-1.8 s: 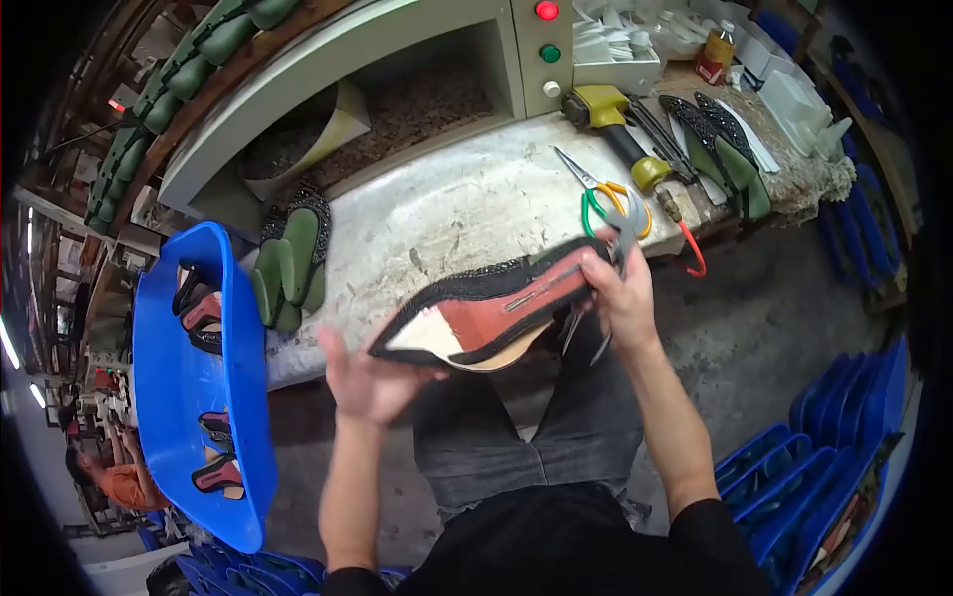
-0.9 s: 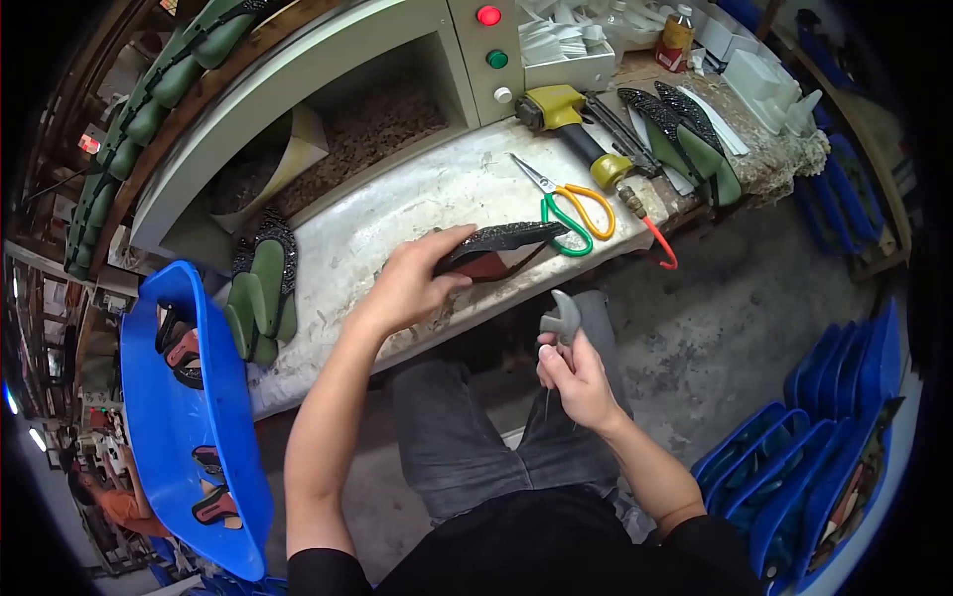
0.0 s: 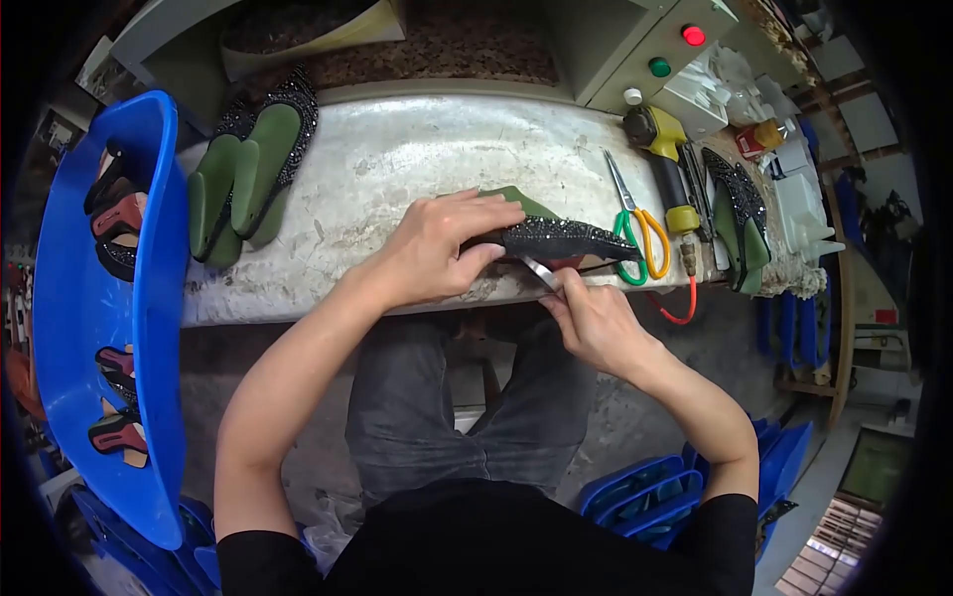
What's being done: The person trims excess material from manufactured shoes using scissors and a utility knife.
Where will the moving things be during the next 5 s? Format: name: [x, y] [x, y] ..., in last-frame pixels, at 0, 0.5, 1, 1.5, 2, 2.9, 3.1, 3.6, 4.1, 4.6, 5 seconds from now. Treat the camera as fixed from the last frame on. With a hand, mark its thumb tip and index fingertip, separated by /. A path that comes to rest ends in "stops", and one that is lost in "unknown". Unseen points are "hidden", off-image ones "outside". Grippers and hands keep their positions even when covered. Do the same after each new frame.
black sparkly pointed shoe on green last: [529, 235] [540, 237] [543, 235] [537, 230] [561, 235] [570, 236] [575, 241] [579, 245] [574, 245] stops
steel lasting pliers: [554, 286] [571, 287] [583, 285] [578, 277] [595, 311] [590, 285] [585, 288] [581, 287] [564, 285] [579, 318] [592, 285]
left hand: [489, 252]/[521, 219] [518, 249]/[536, 208] [537, 246]/[547, 204] [516, 253]/[548, 207] [550, 246]/[581, 190] [577, 248]/[582, 222] [584, 245]/[583, 223] [590, 250]/[580, 228] [583, 251]/[570, 233] [571, 265]/[575, 230] [568, 244]/[579, 217]
right hand: [555, 301]/[560, 287] [566, 318]/[573, 300] [578, 312]/[586, 299] [553, 284]/[564, 265] [577, 326]/[574, 323] [591, 308]/[601, 300] [588, 307]/[598, 300] [594, 305]/[604, 299] [576, 306]/[586, 302] [582, 304]/[586, 301] [595, 297]/[597, 294]

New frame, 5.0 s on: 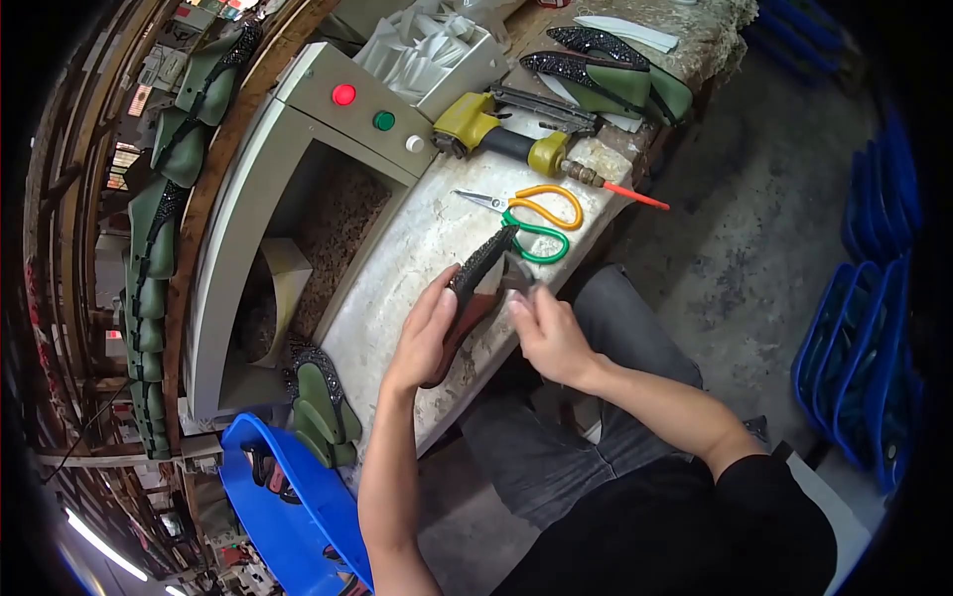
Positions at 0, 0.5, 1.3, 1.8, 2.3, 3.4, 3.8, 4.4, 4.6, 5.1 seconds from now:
black sparkly pointed shoe on green last: [468, 301] [464, 291] [439, 314] [442, 311] [447, 310] [446, 411] [479, 475] [464, 500] [468, 509] [477, 545]
steel lasting pliers: [523, 294] [563, 328] [462, 274] [477, 255] [510, 223] [471, 250] stops
scissors with green and orange handles: [526, 215] [526, 215] [526, 215] [526, 215] [526, 215] [526, 215] [526, 215] [509, 189] [533, 219] [546, 446]
left hand: [455, 306]/[452, 275] [466, 299]/[448, 269] [429, 314]/[420, 305] [427, 315]/[415, 308] [426, 312]/[420, 310] [449, 443]/[423, 393] [493, 503]/[457, 440] [457, 550]/[435, 462] [454, 562]/[447, 472] [431, 591]/[469, 511]
right hand: [516, 311]/[522, 303] [566, 356]/[557, 316] [483, 288]/[471, 228] [483, 278]/[479, 220] [492, 264]/[488, 221] [433, 338]/[427, 302] [450, 445]/[427, 414] [530, 210]/[515, 193] [538, 266]/[522, 229] [558, 467]/[478, 452]

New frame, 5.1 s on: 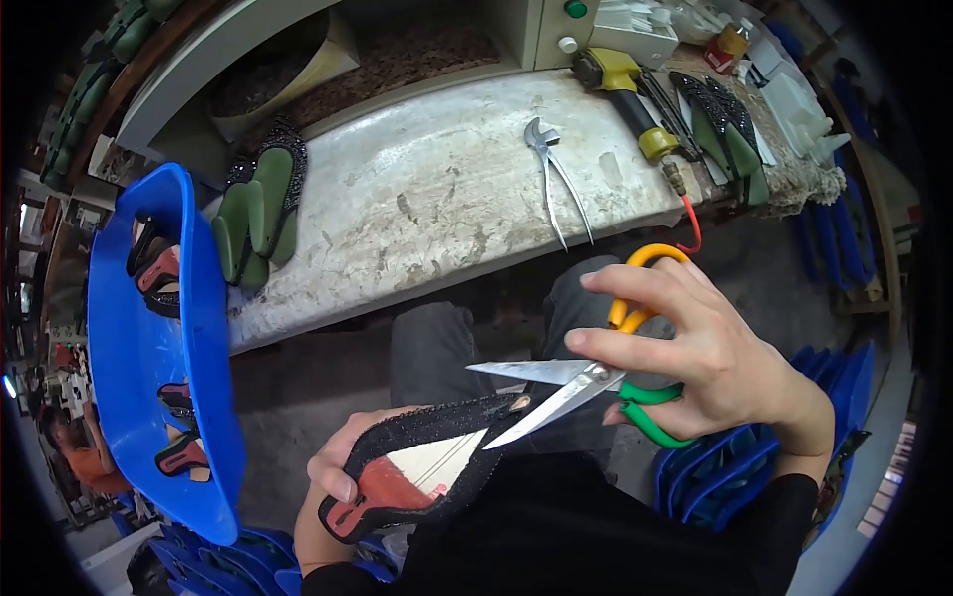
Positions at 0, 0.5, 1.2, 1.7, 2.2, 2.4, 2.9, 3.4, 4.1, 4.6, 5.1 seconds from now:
black sparkly pointed shoe on green last: [421, 465] [423, 477] [442, 491] [460, 493] [459, 448] [487, 390] [481, 379] [485, 361] [451, 258] [398, 188] [316, 151]
scissors with green and orange handles: [608, 372] [591, 405] [610, 426] [624, 433] [668, 362] [634, 387] [622, 377] [579, 382] [647, 386] [614, 439] [660, 343]
left hand: [333, 507]/[429, 418] [330, 492]/[452, 438] [387, 493]/[482, 453] [409, 490]/[499, 459] [407, 495]/[473, 397] [480, 449]/[474, 321] [478, 449]/[446, 319] [501, 428]/[450, 317] [465, 307]/[464, 232] [398, 231]/[379, 175] [311, 195]/[286, 170]
right hand: [619, 397]/[581, 340] [627, 403]/[574, 383] [636, 417]/[602, 407] [639, 428]/[614, 413] [670, 382]/[656, 353] [649, 394]/[638, 365] [647, 375]/[628, 352] [576, 385]/[578, 356] [642, 390]/[643, 370] [609, 446]/[607, 438] [644, 361]/[648, 331]

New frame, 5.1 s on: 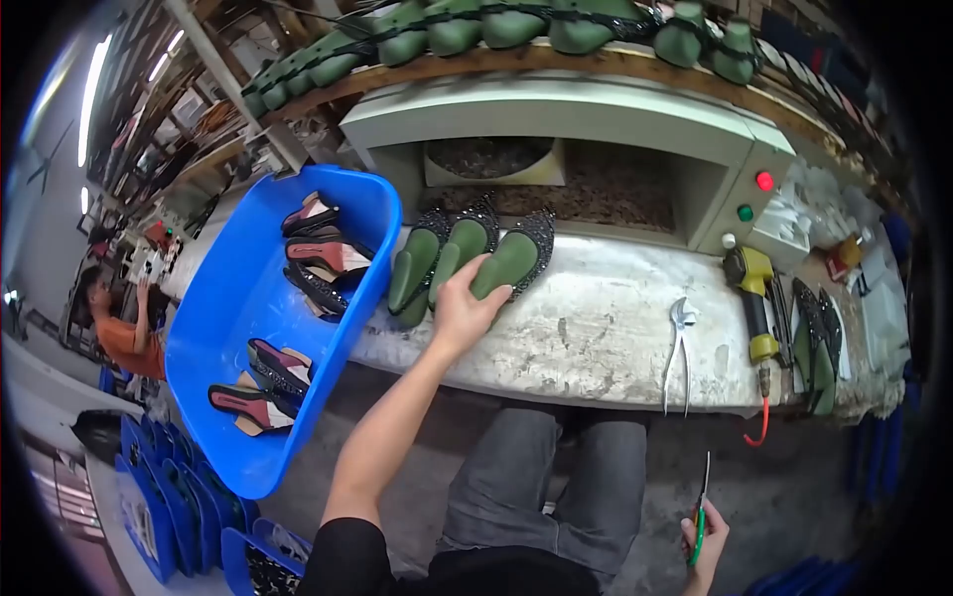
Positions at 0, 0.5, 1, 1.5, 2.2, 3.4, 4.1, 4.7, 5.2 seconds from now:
black sparkly pointed shoe on green last: [514, 259] [510, 279] stops
black sparkly pointed shoe on green last: [311, 215] [311, 215] [311, 215] [298, 229] [274, 259] [564, 377] [626, 377] [632, 381] [623, 383]
steel lasting pliers: [679, 346] [679, 346] [679, 346] [679, 346] [679, 346] [684, 351] [678, 392] [668, 442] [632, 427]
scissors with green and orange handles: [700, 519] [659, 469] [728, 338] [719, 336] [724, 349] stops
left hand: [502, 297]/[487, 264] [574, 448]/[582, 418] [336, 373]/[336, 349] [343, 216]/[332, 206] [207, 219]/[201, 202] [528, 380]/[506, 339] [598, 395]/[609, 375] [609, 396]/[639, 373] [593, 403]/[635, 386]
right hand: [681, 529]/[695, 506] [658, 494]/[671, 456] [725, 356]/[731, 328] [718, 357]/[728, 329] [712, 367]/[724, 350] [674, 359]/[691, 352] [650, 395]/[673, 372] [655, 454]/[655, 452] [621, 434]/[632, 429]

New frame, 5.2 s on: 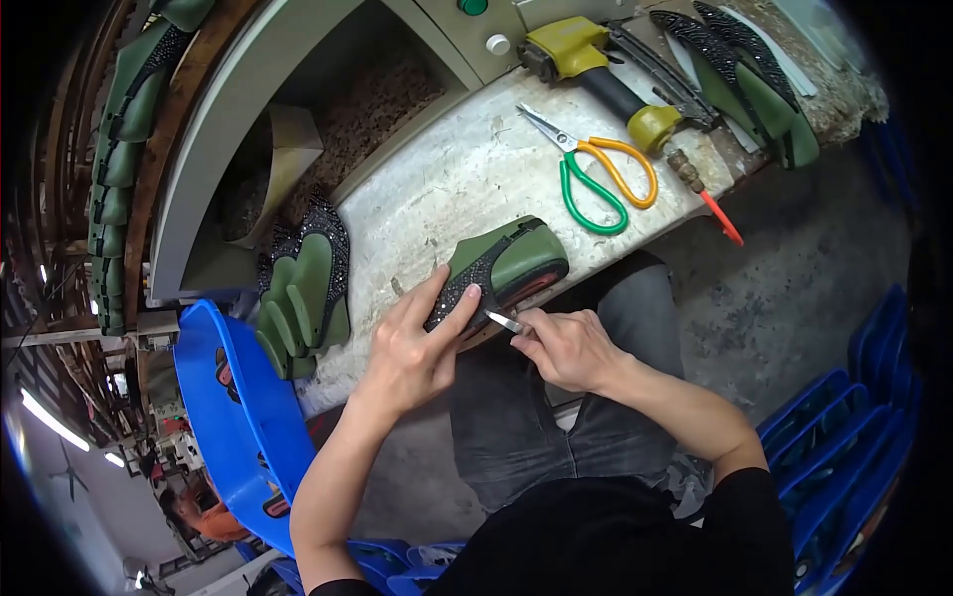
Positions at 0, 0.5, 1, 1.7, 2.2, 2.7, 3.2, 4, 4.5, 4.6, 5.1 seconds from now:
black sparkly pointed shoe on green last: [491, 276] [486, 280] [482, 274] [476, 233] [415, 240] [388, 230] [439, 214] [410, 235] [400, 232] [400, 233] [413, 222]
steel lasting pliers: [521, 328] [525, 324] [503, 317] [508, 248] [486, 341] [414, 300] [473, 287] [435, 296] [430, 300] [432, 295] [444, 285]
left hand: [451, 335]/[477, 292] [466, 317]/[472, 244] [475, 313]/[471, 245] [466, 286]/[458, 218] [420, 290]/[392, 239] [360, 286]/[355, 243] [403, 260]/[399, 221] [392, 279]/[392, 245] [384, 278]/[384, 245] [385, 280]/[380, 246] [392, 272]/[393, 241]
right hand: [518, 339]/[530, 326] [528, 337]/[536, 326] [522, 344]/[527, 322] [514, 267]/[515, 267] [477, 351]/[482, 355] [411, 321]/[431, 314] [467, 306]/[484, 310] [444, 320]/[460, 315] [434, 317]/[448, 308] [436, 321]/[452, 309] [448, 301]/[463, 293]

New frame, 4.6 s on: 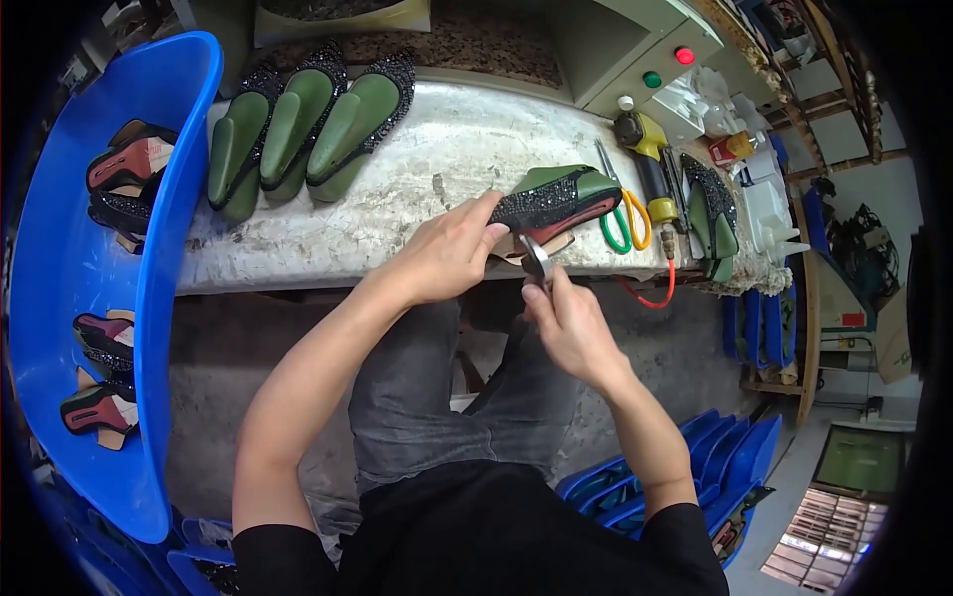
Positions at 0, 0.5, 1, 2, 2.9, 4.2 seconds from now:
black sparkly pointed shoe on green last: [542, 207] [552, 207] [560, 213] [567, 225] [555, 218] [570, 214]
left hand: [493, 231]/[491, 198] [504, 229]/[499, 203] [516, 233]/[507, 202] [531, 253]/[520, 218] [505, 271]/[509, 222] [530, 262]/[519, 251]
right hand: [529, 294]/[541, 291] [536, 282]/[550, 283] [550, 290]/[562, 283] [544, 302]/[554, 295] [541, 296]/[557, 276] [546, 283]/[535, 271]

